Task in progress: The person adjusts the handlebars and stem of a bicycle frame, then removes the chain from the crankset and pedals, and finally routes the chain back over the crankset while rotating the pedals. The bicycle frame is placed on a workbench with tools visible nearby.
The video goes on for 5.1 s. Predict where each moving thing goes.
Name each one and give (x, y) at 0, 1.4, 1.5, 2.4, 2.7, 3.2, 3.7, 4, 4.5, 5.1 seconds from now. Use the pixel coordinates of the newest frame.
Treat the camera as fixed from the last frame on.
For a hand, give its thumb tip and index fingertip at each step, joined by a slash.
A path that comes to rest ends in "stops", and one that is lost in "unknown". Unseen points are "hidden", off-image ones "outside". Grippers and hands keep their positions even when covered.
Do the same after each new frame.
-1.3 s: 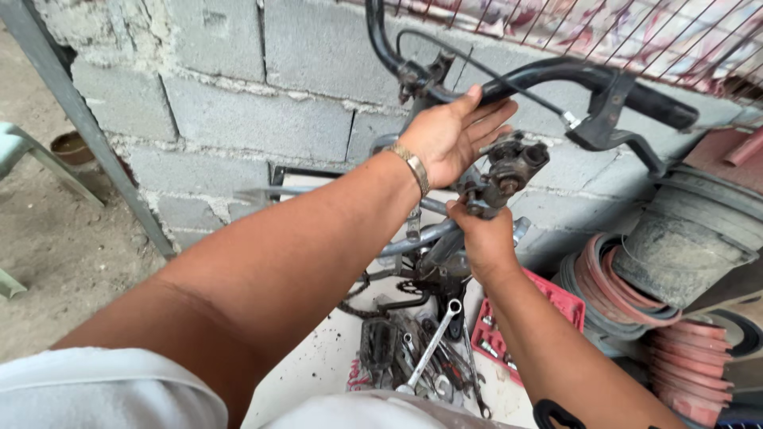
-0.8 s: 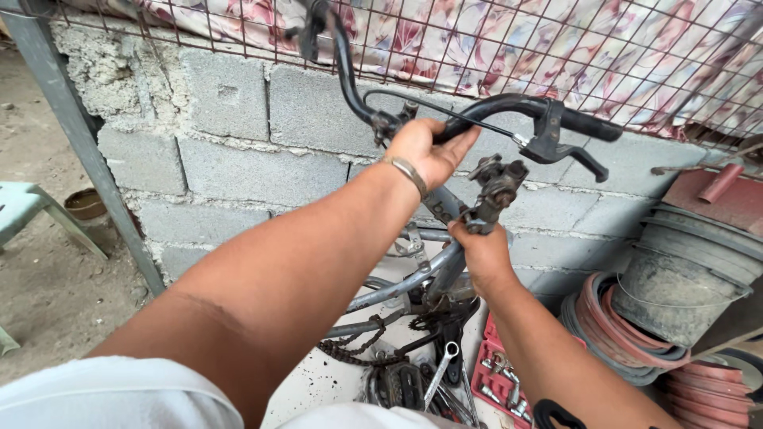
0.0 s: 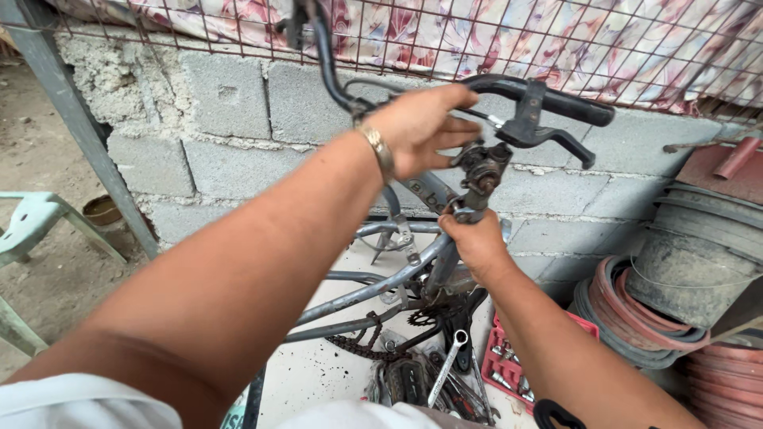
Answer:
grey bicycle frame with black handlebars: (432, 238) (421, 235) (421, 235) (432, 237) (436, 229) (422, 226) (360, 228) (381, 227) (378, 232) (370, 222)
left hand: (476, 93)/(486, 101) (534, 141)/(474, 117) (559, 89)/(497, 70) (542, 134)/(578, 115) (516, 154)/(557, 117) (405, 137)/(481, 119) (308, 93)/(310, 28) (304, 186)/(237, 135) (311, 258)/(290, 259) (303, 249)/(278, 255)
right hand: (441, 219)/(444, 218) (431, 216)/(434, 215) (430, 218)/(433, 218) (433, 225)/(437, 225) (457, 207)/(460, 211) (453, 180)/(457, 182) (406, 180)/(409, 181) (420, 189)/(422, 191) (421, 198)/(421, 204) (412, 190)/(411, 196)

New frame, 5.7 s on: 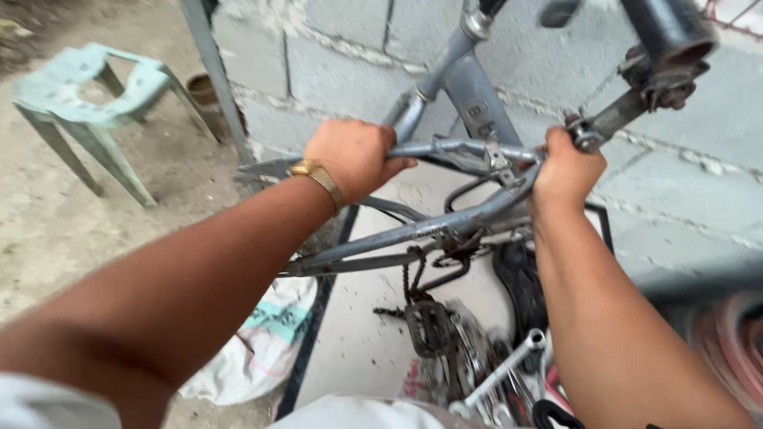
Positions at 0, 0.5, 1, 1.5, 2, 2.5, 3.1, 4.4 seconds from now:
grey bicycle frame with black handlebars: (486, 155) (473, 144) (473, 142) (476, 158) (490, 180) (488, 192) (490, 184) (498, 203)
left hand: (410, 175)/(378, 173) (404, 165)/(369, 160) (402, 155)/(372, 150) (405, 168)/(379, 154) (423, 190)/(394, 180) (422, 199)/(395, 195) (400, 194)/(373, 195) (399, 217)/(360, 225)
right hand: (552, 132)/(550, 140) (536, 109)/(536, 116) (537, 113)/(536, 117) (536, 138)/(533, 146) (549, 161)/(547, 168) (531, 190)/(529, 187) (684, 94)/(650, 136) (661, 90)/(639, 147)

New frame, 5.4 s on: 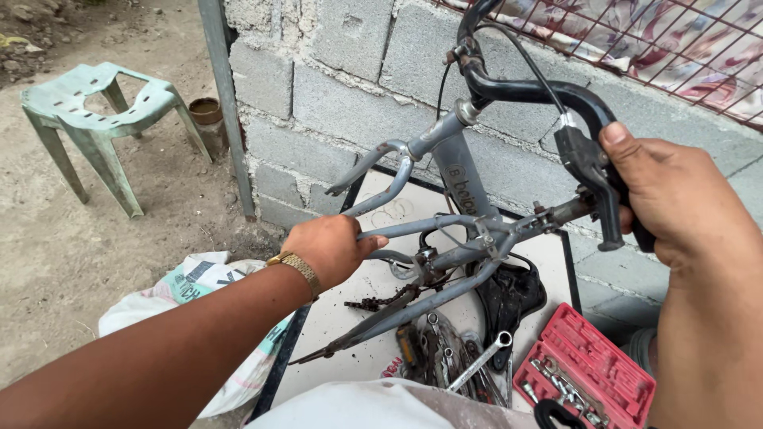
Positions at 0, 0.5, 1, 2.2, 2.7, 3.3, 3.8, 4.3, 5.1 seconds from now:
grey bicycle frame with black handlebars: (475, 226) (472, 250) (466, 243) (463, 243) (471, 247) stops
left hand: (386, 242)/(350, 254) (388, 243)/(344, 250) (382, 231)/(347, 230) (385, 211)/(351, 199) (396, 209)/(362, 192) (405, 212)/(373, 190) (398, 207)/(366, 192) (401, 205)/(365, 191) (400, 212)/(362, 194)
right hand: (610, 130)/(601, 181) (636, 167)/(614, 209) (632, 190)/(603, 215) (637, 242)/(615, 245) (640, 246)/(614, 251) (633, 237)/(617, 242) (636, 240)/(620, 259) (598, 251)/(626, 230) (607, 258)/(631, 225)

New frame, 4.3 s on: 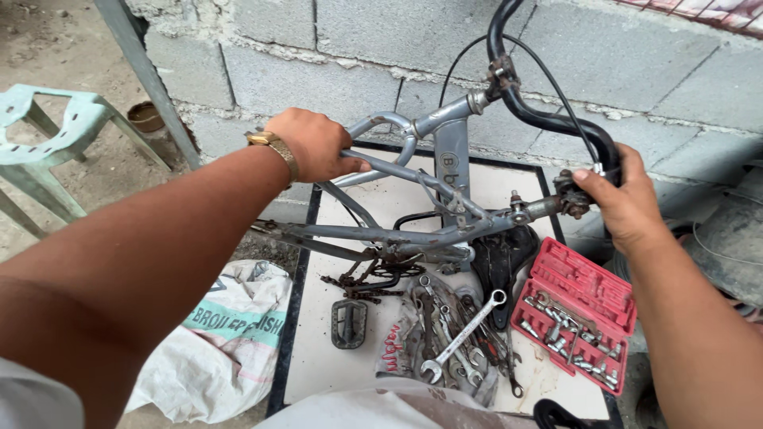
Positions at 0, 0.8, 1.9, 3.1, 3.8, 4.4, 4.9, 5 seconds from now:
grey bicycle frame with black handlebars: (451, 200) (456, 198) (462, 197) (425, 187) (464, 187) (452, 185) (434, 188) (431, 187)
rusty bicycle chain: (364, 284) (364, 284) (364, 284) (364, 284) (364, 284) (364, 284) (353, 271) (350, 269)
left hand: (370, 169)/(330, 163) (371, 176)/(328, 166) (441, 237)/(425, 188) (416, 233)/(387, 223) (402, 180)/(392, 184) (315, 171)/(304, 169) (314, 209)/(282, 207) (315, 215)/(280, 215)
right hand: (577, 173)/(600, 147) (587, 179)/(605, 141) (622, 174)/(630, 164) (479, 353)/(476, 347) (471, 266)/(479, 219) (423, 261)/(415, 260) (371, 254)/(368, 249) (369, 255)/(369, 251)

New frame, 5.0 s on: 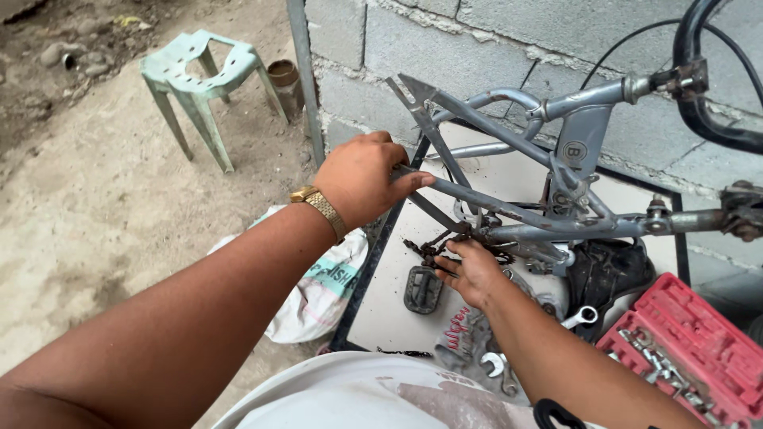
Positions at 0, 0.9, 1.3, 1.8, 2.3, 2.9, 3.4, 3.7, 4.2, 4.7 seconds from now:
grey bicycle frame with black handlebars: (564, 176) (547, 182) (548, 181) (548, 182) (548, 177) (542, 183) stops
rusty bicycle chain: (436, 248) (436, 243) (465, 241) (437, 238) (442, 226) (488, 209) (466, 222) (484, 236) (485, 240) (474, 235)
left hand: (430, 182)/(394, 176) (427, 181)/(390, 175) (422, 189)/(388, 175) (423, 186)/(388, 177) (424, 186)/(387, 178) (423, 188)/(389, 177) (396, 224)/(374, 198) (427, 244)/(416, 228) (408, 245)/(408, 237) (461, 276)/(411, 229)
right hand: (451, 243)/(451, 240) (487, 251)/(490, 244) (513, 244)/(511, 238) (467, 236)/(470, 228) (506, 214)/(504, 206) (619, 180)/(625, 171) (577, 194)/(579, 183) (579, 202)/(582, 193) (584, 232)/(587, 221) (560, 252)/(533, 240)

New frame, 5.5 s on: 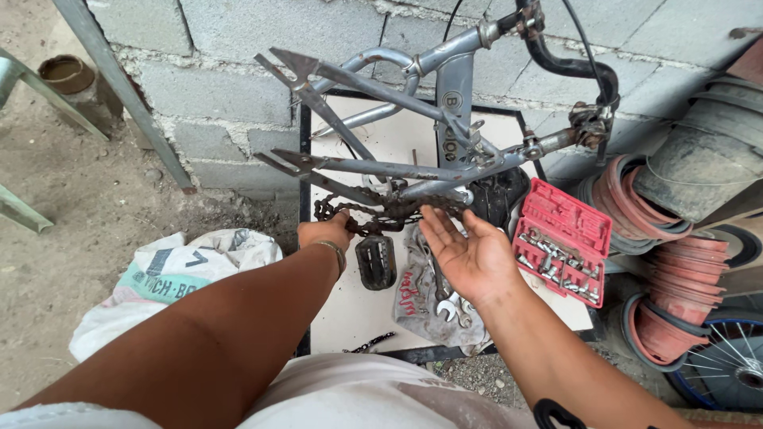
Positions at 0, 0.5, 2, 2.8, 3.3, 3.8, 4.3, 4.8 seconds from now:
rusty bicycle chain: (387, 212) (360, 217) (373, 247) (373, 246) (383, 253) (375, 262) (365, 268) (366, 264)
left hand: (346, 209)/(328, 224) (328, 230)/(302, 228) (327, 210)/(327, 211) (354, 249)/(346, 238) (359, 246)/(344, 244) (337, 230)/(346, 246) (354, 228)/(346, 250) (371, 253)/(355, 271)
right hand: (468, 212)/(448, 212) (423, 203)/(413, 201) (398, 260)/(405, 256) (407, 242)/(403, 235) (416, 277)/(419, 275) (399, 301)/(398, 296) (373, 297)/(371, 299) (380, 286)/(384, 292)

